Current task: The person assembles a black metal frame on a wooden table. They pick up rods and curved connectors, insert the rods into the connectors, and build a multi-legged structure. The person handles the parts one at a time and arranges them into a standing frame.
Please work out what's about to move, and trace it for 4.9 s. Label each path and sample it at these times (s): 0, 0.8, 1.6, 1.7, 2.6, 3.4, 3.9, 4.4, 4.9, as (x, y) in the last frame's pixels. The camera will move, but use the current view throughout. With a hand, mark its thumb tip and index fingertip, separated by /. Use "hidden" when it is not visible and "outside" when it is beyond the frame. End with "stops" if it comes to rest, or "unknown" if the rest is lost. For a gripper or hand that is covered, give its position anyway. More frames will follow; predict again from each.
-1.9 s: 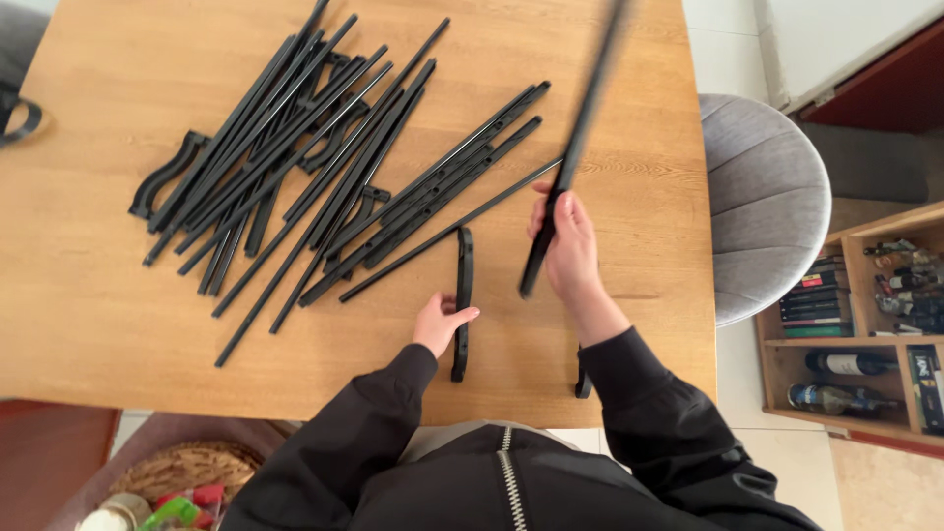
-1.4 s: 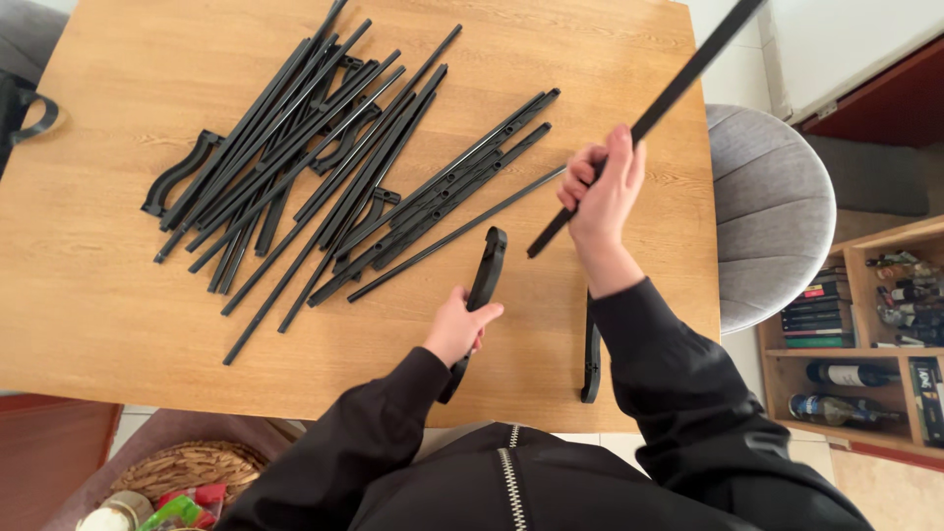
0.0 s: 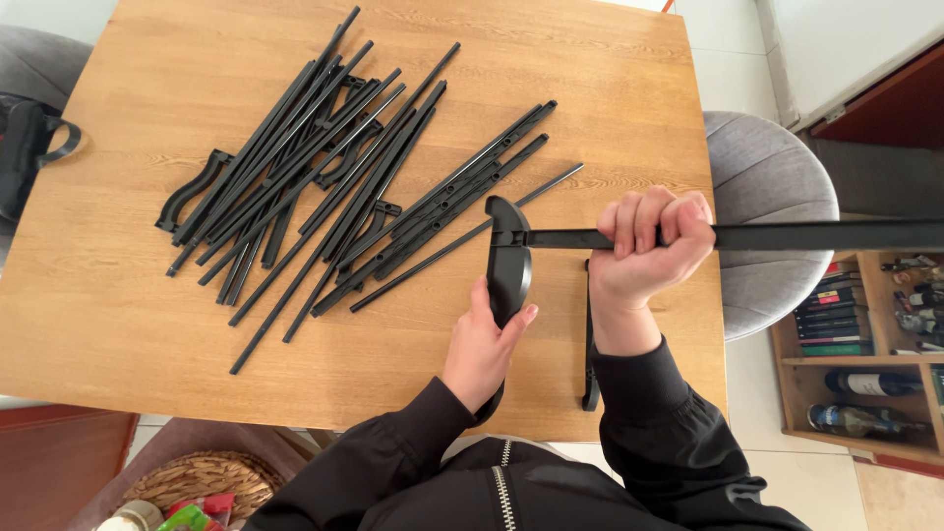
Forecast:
curved black plastic connector: (506, 295) (474, 340) (467, 320) (465, 319) (447, 319) (449, 341) (463, 334) (450, 353) (450, 342)
flat black bar with holes: (752, 236) (508, 145) (451, 175) (414, 192) (289, 202) (314, 261) (311, 235) (318, 271) (323, 275)
flat black bar with holes: (409, 236) (409, 236) (409, 236) (409, 236) (581, 199) (673, 209) (517, 243) (739, 193) (768, 211)
left hand: (534, 307)/(493, 276) (492, 308)/(474, 308) (486, 324)/(459, 300) (478, 328)/(453, 296) (459, 328)/(445, 316) (463, 345)/(437, 345) (474, 341)/(462, 337) (464, 360)/(433, 364) (592, 321)/(560, 307)
right hand: (690, 201)/(669, 238) (475, 232)/(478, 221) (469, 204)/(458, 188) (458, 205)/(445, 189) (629, 222)/(625, 213) (643, 272)/(628, 268) (520, 281)/(510, 285) (654, 237)/(657, 238) (641, 244)/(672, 242)

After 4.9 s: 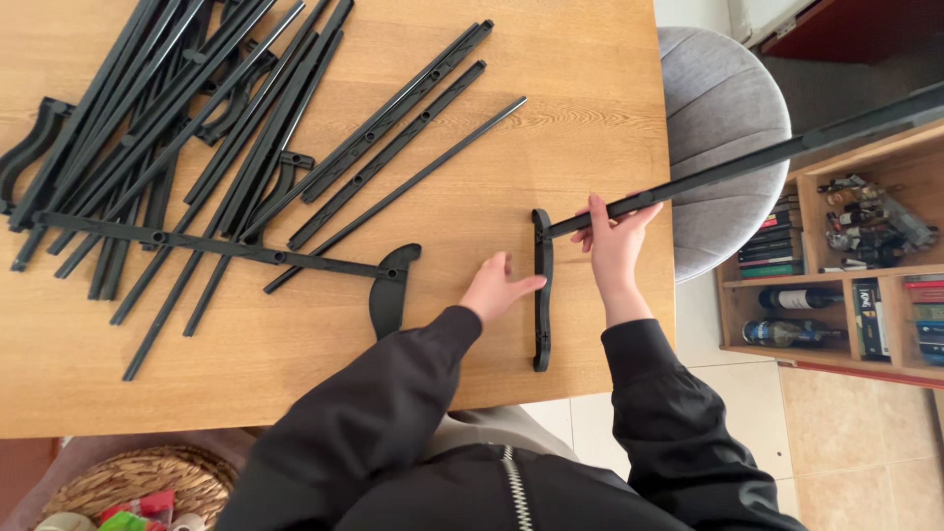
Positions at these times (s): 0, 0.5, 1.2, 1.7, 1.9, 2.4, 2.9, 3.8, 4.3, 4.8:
curved black plastic connector: (543, 289) (544, 284) (547, 292) (552, 284) (557, 278) (566, 289) (645, 336) (589, 396) (514, 358) (527, 354)
flat black bar with holes: (745, 162) (756, 181) (767, 248) (775, 273) (786, 309) (806, 345) (820, 356) (802, 344) (652, 284) (628, 297)
left hand: (542, 282)/(508, 266) (563, 263)/(550, 254) (565, 268)/(541, 253) (567, 265)/(531, 243) (567, 262)/(529, 232) (568, 266)/(529, 231) (624, 296)/(608, 241) (544, 272)/(516, 255) (495, 260)/(476, 247) (498, 271)/(478, 257)
right hand: (596, 196)/(630, 192) (596, 204)/(627, 206) (617, 240)/(614, 235) (622, 239)/(613, 232) (626, 248)/(615, 239) (633, 259)/(623, 249) (629, 263)/(637, 245) (649, 284)/(620, 272) (630, 332)/(612, 362) (641, 331)/(637, 365)

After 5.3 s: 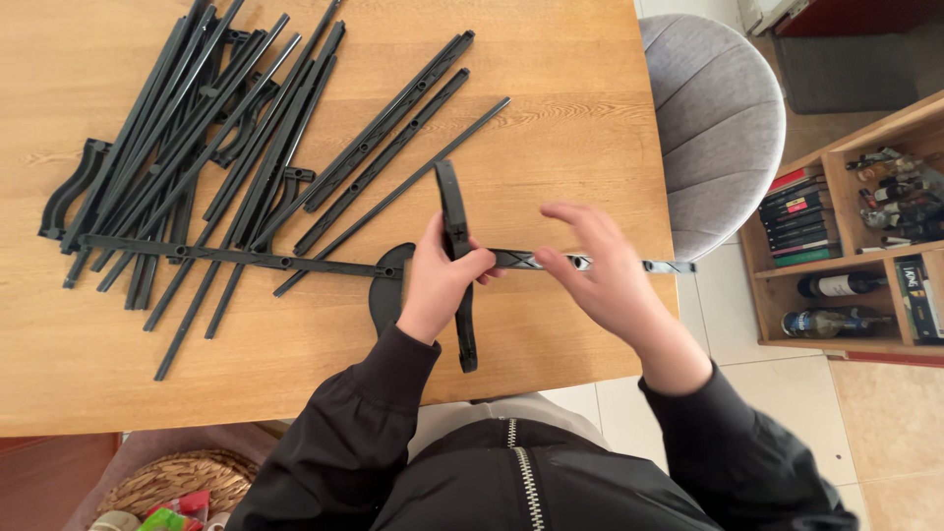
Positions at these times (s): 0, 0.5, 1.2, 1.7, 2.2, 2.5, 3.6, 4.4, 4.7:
curved black plastic connector: (459, 265) (463, 246) (451, 255) (469, 242) (517, 307) (540, 292) (520, 278) stops
flat black bar with holes: (583, 263) (557, 279) (555, 286) (561, 294) (653, 109) (648, 122) (608, 163) stops
round black metal rod: (394, 195) (394, 195) (394, 195) (394, 195) (394, 195) (394, 195) (507, 37) (691, 73) (664, 79)
left hand: (488, 250)/(471, 233) (463, 217)/(453, 235) (480, 223)/(447, 225) (499, 242)/(465, 241) (535, 256)/(529, 261) (518, 255)/(503, 258) (391, 127)/(398, 108) (521, 267)/(474, 212) (523, 267)/(476, 211)
right hand: (550, 258)/(550, 237) (532, 267)/(548, 284) (524, 275)/(547, 294) (517, 273)/(544, 287) (536, 259)/(547, 252) (528, 232)/(535, 220) (523, 219)/(538, 229) (658, 63)/(643, 111) (627, 71)/(622, 121)

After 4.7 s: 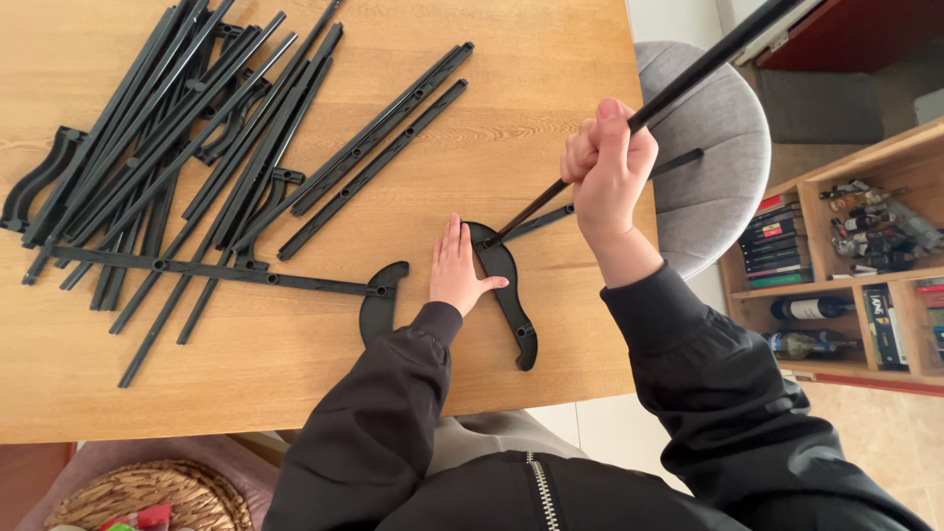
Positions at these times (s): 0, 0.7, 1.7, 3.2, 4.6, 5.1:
curved black plastic connector: (504, 291) (503, 290) (505, 292) (498, 291) (461, 230) (403, 202)
flat black bar with holes: (572, 209) (572, 209) (572, 209) (572, 209) (535, 115) outside
round black metal rod: (649, 112) (556, 68) (637, 56) (602, 87) (703, 199) (659, 201)
left hand: (506, 282)/(461, 223) (504, 281)/(459, 222) (505, 281)/(457, 223) (504, 287)/(461, 225) (429, 107)/(482, 119) (373, 165)/(430, 104)
right hand: (614, 101)/(607, 149) (511, 113)/(538, 143) (595, 113)/(562, 141) (567, 144)/(537, 156) (741, 238)/(818, 236) (709, 230)/(748, 251)

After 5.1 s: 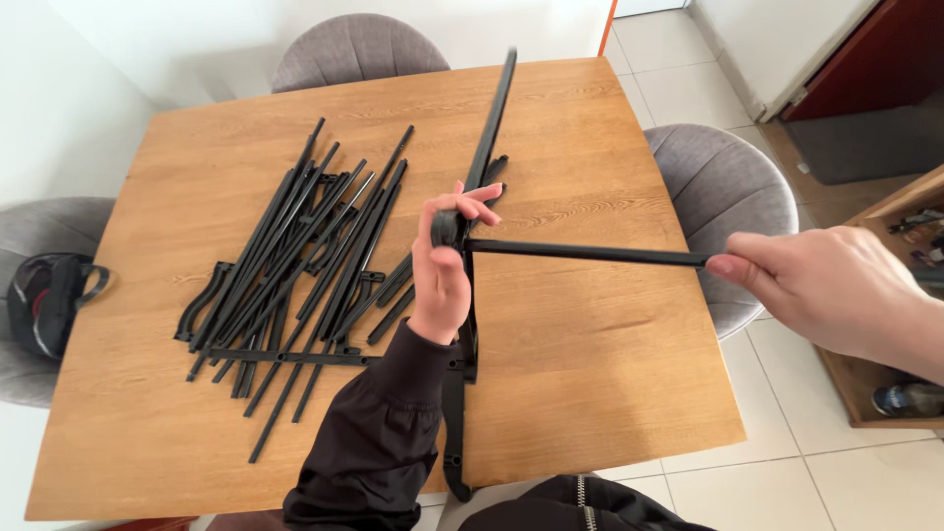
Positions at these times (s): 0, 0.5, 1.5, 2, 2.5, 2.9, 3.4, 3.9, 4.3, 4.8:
curved black plastic connector: (462, 288) (465, 309) (546, 333) (563, 333) stops
flat black bar with holes: (488, 133) (492, 169) (568, 213) (582, 221) stops
round black metal rod: (664, 257) (679, 260) (611, 178) (553, 211) stops
round black metal rod: (409, 244) (409, 244) (409, 244) (409, 244) (408, 227) (396, 204) (501, 295) (837, 292) (858, 306) (794, 273)
left hand: (443, 260)/(476, 214) (441, 245)/(474, 223) (432, 418)/(419, 410) (435, 431)/(419, 419) (357, 292)/(356, 287) (339, 286)/(335, 284) (392, 444)/(384, 430) (577, 388)/(569, 354) (585, 367)/(579, 340) (586, 375)/(575, 340)
right hand: (720, 274)/(763, 287) (661, 283)/(702, 271) (539, 276)/(544, 265) (540, 358)/(541, 357) (579, 374)/(581, 369) (580, 368)/(578, 364) (552, 371)/(538, 316) (755, 300)/(751, 302) (758, 312)/(776, 310) (691, 315)/(703, 303)

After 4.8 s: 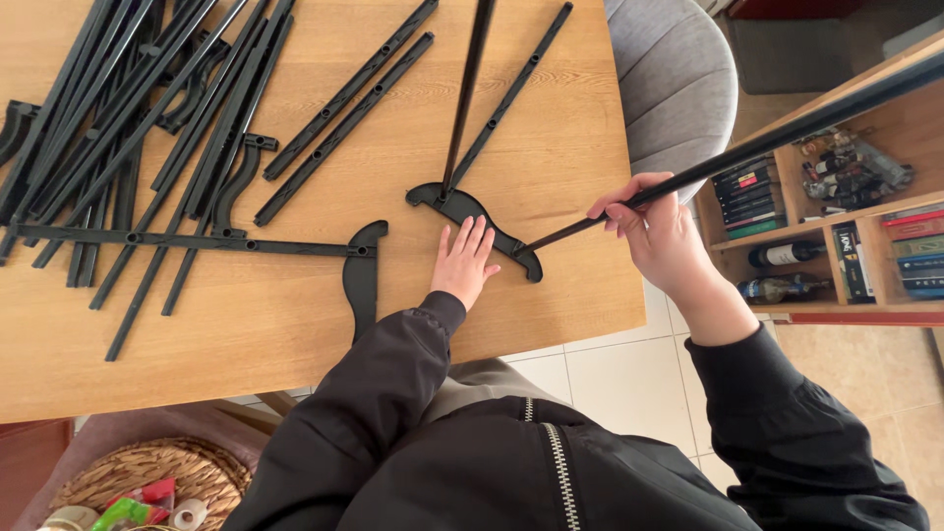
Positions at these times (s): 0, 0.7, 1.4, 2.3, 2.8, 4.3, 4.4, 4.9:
curved black plastic connector: (476, 224) (478, 225) (471, 229) (468, 232) (472, 233) (416, 110) (377, 75) (320, 136)
flat black bar with holes: (510, 93) (510, 93) (510, 93) (510, 93) (510, 93) outside outside outside
round black metal rod: (469, 81) (469, 81) (469, 81) (469, 81) (469, 81) outside outside outside
round black metal rod: (730, 159) (729, 176) (743, 149) (703, 154) (717, 141) (763, 180) (738, 154) (688, 137)
left hand: (497, 267)/(489, 229) (497, 267)/(490, 226) (493, 271)/(485, 228) (497, 283)/(484, 227) (522, 288)/(484, 218) (420, 102)/(429, 102) (407, 81)/(397, 68) (367, 161)/(338, 123)
right hand: (616, 203)/(631, 189) (582, 220)/(601, 204) (821, 114)/(726, 146) (720, 179)/(643, 199) (704, 169)/(637, 181) outside outside (767, 120)/(754, 115)

